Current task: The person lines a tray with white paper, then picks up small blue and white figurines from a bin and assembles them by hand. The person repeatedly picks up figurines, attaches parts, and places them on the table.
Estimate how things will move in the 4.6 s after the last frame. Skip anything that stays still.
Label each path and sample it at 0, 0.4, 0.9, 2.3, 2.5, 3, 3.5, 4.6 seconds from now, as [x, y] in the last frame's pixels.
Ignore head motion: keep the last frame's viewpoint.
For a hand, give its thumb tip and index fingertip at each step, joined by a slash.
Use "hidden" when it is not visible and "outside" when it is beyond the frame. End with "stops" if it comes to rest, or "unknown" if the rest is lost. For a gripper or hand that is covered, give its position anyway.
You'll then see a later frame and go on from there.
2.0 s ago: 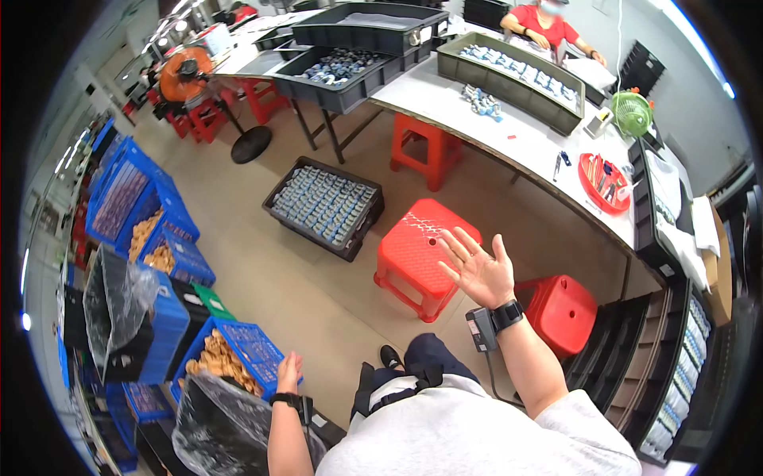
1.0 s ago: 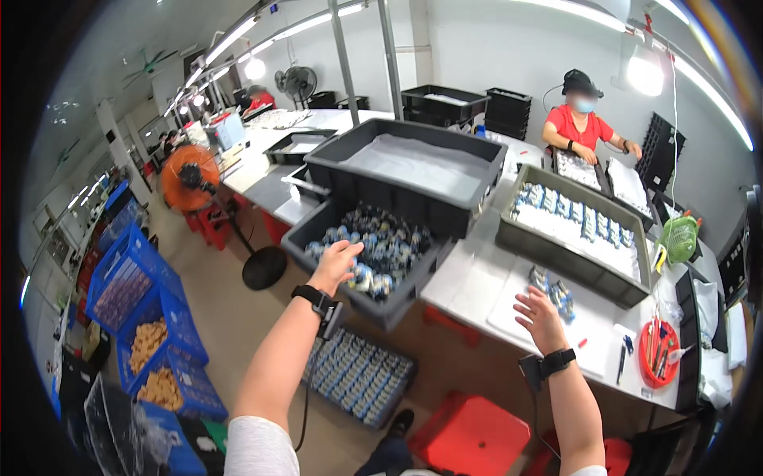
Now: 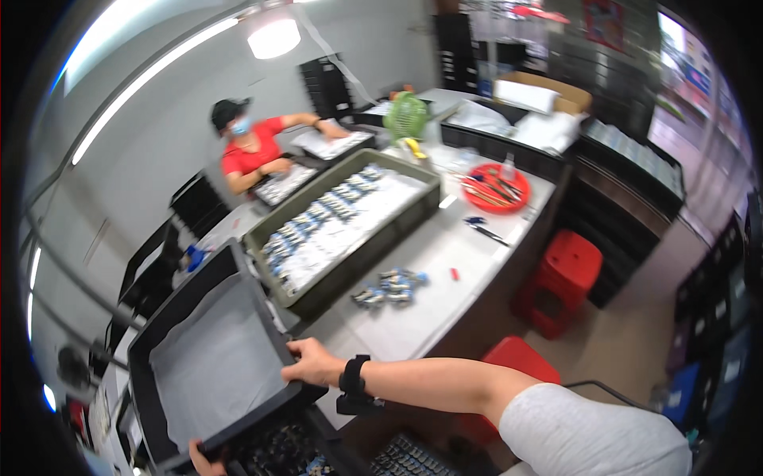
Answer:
black lined plastic tray: [215, 363] [308, 333] [650, 320] [598, 265] stops
left hand: [190, 438]/[196, 434] [256, 459]/[265, 454] [621, 382]/[610, 378] [572, 282]/[548, 292] [556, 324]/[539, 328] [558, 257]/[546, 253] [549, 138]/[544, 134] [478, 169]/[472, 169]
right hand: [283, 372]/[285, 364] [470, 407]/[458, 363] [689, 401]/[687, 386] [631, 330]/[631, 327] [643, 328]/[639, 335] [677, 251]/[678, 246] [610, 152]/[603, 143] [544, 132]/[535, 123]

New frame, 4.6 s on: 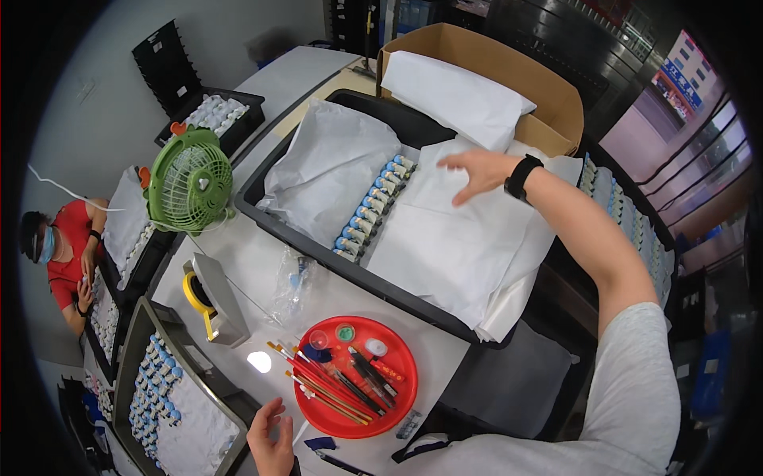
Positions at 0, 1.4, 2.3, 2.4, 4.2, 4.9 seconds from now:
white paper liner sheet: [465, 244] [480, 258] [472, 264] [472, 268] [548, 276] [554, 314]
large crumpled white paper sheet: hidden [434, 266] [400, 245] [398, 248] [429, 299] [427, 297]
left hand: [288, 418]/[281, 401] [409, 243]/[376, 237] [394, 259]/[383, 252] [392, 258]/[381, 252] [319, 322]/[315, 305] [317, 338]/[306, 322]
right hand: [459, 204]/[442, 166] [517, 329]/[506, 326] [409, 319]/[414, 285] [410, 319]/[413, 285] [577, 359]/[580, 337] [573, 381]/[565, 375]

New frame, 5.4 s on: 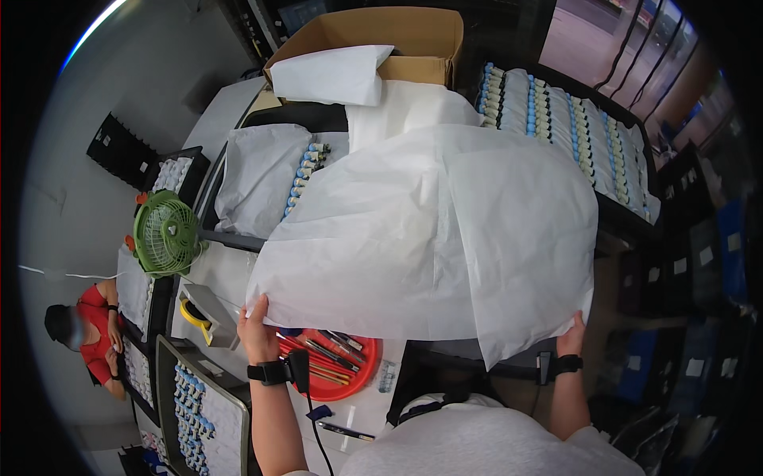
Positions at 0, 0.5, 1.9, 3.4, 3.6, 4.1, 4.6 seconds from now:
white paper liner sheet: [525, 244] [569, 280] [537, 327] [512, 316] [516, 319] [516, 315] [513, 314]
large crumpled white paper sheet: [364, 238] [395, 235] [348, 185] [367, 175] stops
left hand: [262, 296]/[257, 292] [212, 216]/[196, 215] [334, 221]/[338, 215] [559, 325]/[538, 320] [553, 323]/[545, 331] [430, 344]/[438, 336] [397, 356]/[405, 349]
right hand: [579, 309]/[570, 302] [605, 341]/[595, 337] [574, 371]/[566, 373] [539, 340]/[545, 329] [541, 345]/[545, 329] [583, 321]/[579, 319] [596, 327]/[587, 330]

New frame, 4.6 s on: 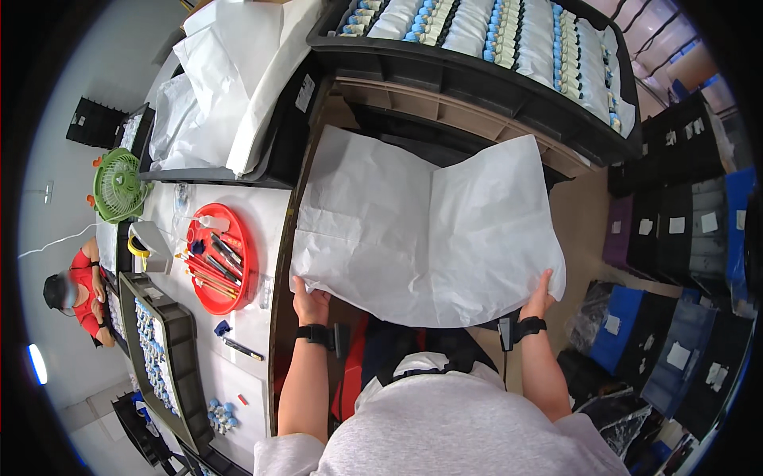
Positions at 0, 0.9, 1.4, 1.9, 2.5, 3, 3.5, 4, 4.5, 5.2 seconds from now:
white paper liner sheet: [429, 236] [431, 235] [429, 227] [425, 225] [422, 220] [422, 227] [424, 222] [418, 223] [392, 233] [392, 233]
left hand: [295, 274]/[309, 268] [390, 275]/[392, 246] [383, 237]/[395, 202] [376, 231]/[374, 188] [384, 225]/[378, 178] [373, 259]/[337, 242] [378, 225]/[356, 192] [383, 229]/[366, 195] [360, 338]/[353, 321] [251, 369]/[241, 361]
right hand: [549, 270]/[541, 271] [498, 332]/[492, 346] [479, 279]/[497, 243] [478, 267]/[503, 239] [488, 248]/[507, 216] [474, 297]/[505, 266] [491, 219]/[513, 198] [499, 216]/[513, 203] [424, 252]/[424, 261] [202, 203]/[168, 209]

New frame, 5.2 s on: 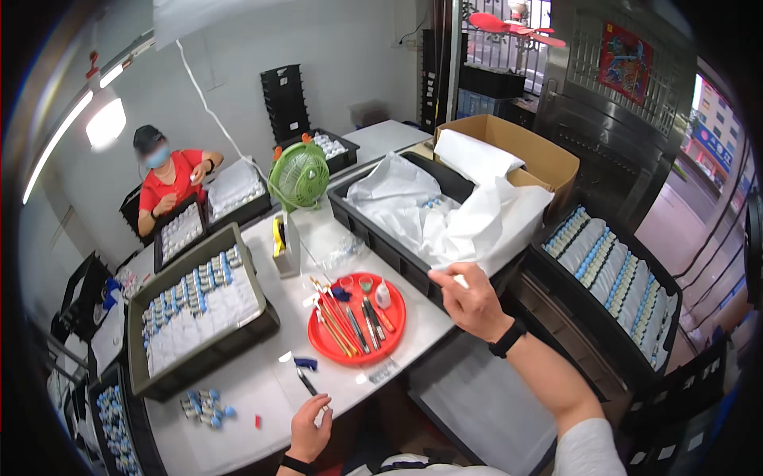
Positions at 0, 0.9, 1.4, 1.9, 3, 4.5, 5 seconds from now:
large crumpled white paper sheet: [459, 223] [443, 228] [444, 233] [462, 232] [429, 218] stops
bunch of blue and white figurines: [197, 300] [197, 300] [197, 300] [197, 300] [197, 300] [210, 303] [216, 306]
left hand: [328, 413]/[327, 401] [253, 373]/[251, 371] [237, 390]/[236, 387] [237, 398]/[235, 389] [167, 359]/[162, 350] [215, 318]/[210, 290] [216, 319]/[212, 293]
right hand: [451, 289]/[438, 272] [479, 239]/[480, 222] [477, 236]/[481, 236] [466, 247]/[469, 247] [337, 377]/[334, 367] [218, 296]/[216, 279] [215, 286]/[220, 271]

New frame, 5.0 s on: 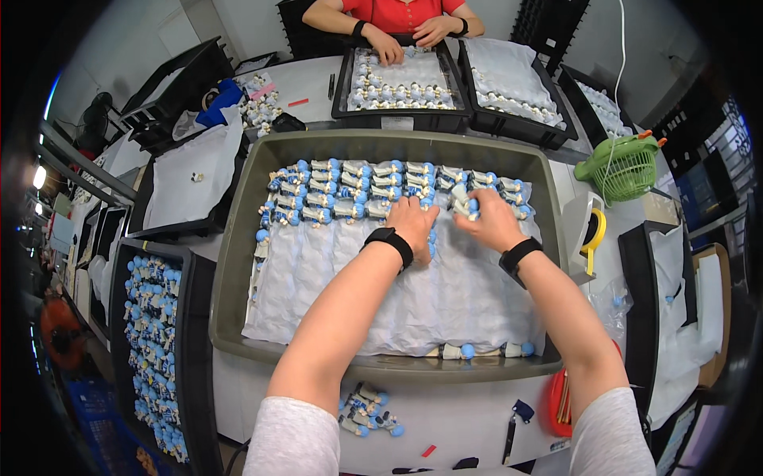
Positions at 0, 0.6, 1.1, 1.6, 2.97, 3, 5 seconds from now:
bunch of blue and white figurines: [465, 205] [424, 420] [442, 406] stops
bunch of blue and white figurines: [426, 236] [424, 229] [436, 366] [414, 411] [407, 431] stops
bunch of blue and white figurines: [516, 198] [516, 198] [516, 198] [507, 197] [476, 279] [468, 328] [409, 411]
single blue and white figurine: [516, 350] [516, 350] [516, 350] [516, 350] [516, 350] [516, 350] [463, 350]
left hand: [418, 259]/[429, 214] [419, 256]/[429, 211] [425, 400]/[459, 353] [408, 446]/[431, 429] [371, 448]/[368, 426] [372, 449]/[368, 426] [370, 443]/[361, 417]
right hand: [457, 219]/[472, 197] [431, 438]/[429, 409] [464, 412]/[464, 392] [516, 208]/[500, 177] [490, 290]/[463, 248] [481, 342]/[445, 307] [486, 351]/[465, 340]

